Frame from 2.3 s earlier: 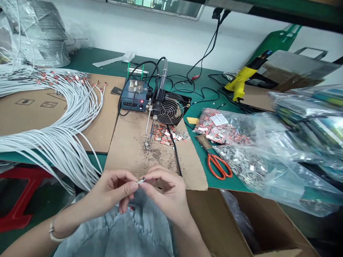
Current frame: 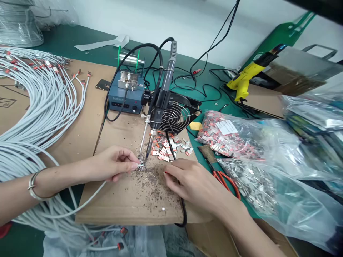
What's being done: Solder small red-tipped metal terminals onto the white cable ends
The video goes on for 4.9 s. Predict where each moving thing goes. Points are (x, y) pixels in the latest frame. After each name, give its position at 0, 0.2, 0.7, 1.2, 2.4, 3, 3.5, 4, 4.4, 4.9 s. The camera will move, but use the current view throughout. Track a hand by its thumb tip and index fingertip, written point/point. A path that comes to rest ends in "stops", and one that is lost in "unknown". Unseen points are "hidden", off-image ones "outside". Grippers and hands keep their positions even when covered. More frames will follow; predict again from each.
red-tipped metal terminal: hidden (159, 174) (147, 163) stops
right hand: (167, 174)/(167, 181) (165, 177)/(158, 178) (146, 164)/(146, 161) (148, 163)/(148, 160) (150, 162)/(149, 161) stops

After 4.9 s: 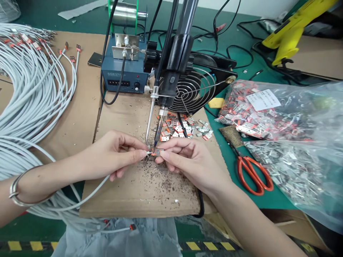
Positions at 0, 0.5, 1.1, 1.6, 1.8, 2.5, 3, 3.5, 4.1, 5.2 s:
white cable: (98, 187) (98, 187) (97, 188) (98, 188) (97, 188) (98, 188) (98, 188) (98, 189) (98, 189) (98, 196)
red-tipped metal terminal: (156, 153) (155, 152) (157, 153) (156, 153) (156, 154) (155, 154) (156, 155) (156, 155) (155, 155) (160, 166)
left hand: (147, 154)/(149, 156) (147, 154)/(148, 159) (146, 155)/(149, 161) (146, 154)/(148, 160) (146, 154)/(147, 161) (146, 154)/(147, 161) (147, 156)/(148, 162) (148, 157)/(149, 162) (146, 157)/(146, 163) (148, 173)/(148, 175)
right hand: (159, 153)/(158, 151) (155, 154)/(156, 151) (156, 154)/(156, 151) (158, 154)/(157, 151) (158, 154)/(158, 150) (156, 155)/(156, 151) (157, 155)/(156, 152) (158, 155)/(158, 153) (155, 156)/(156, 153) (161, 171)/(163, 165)

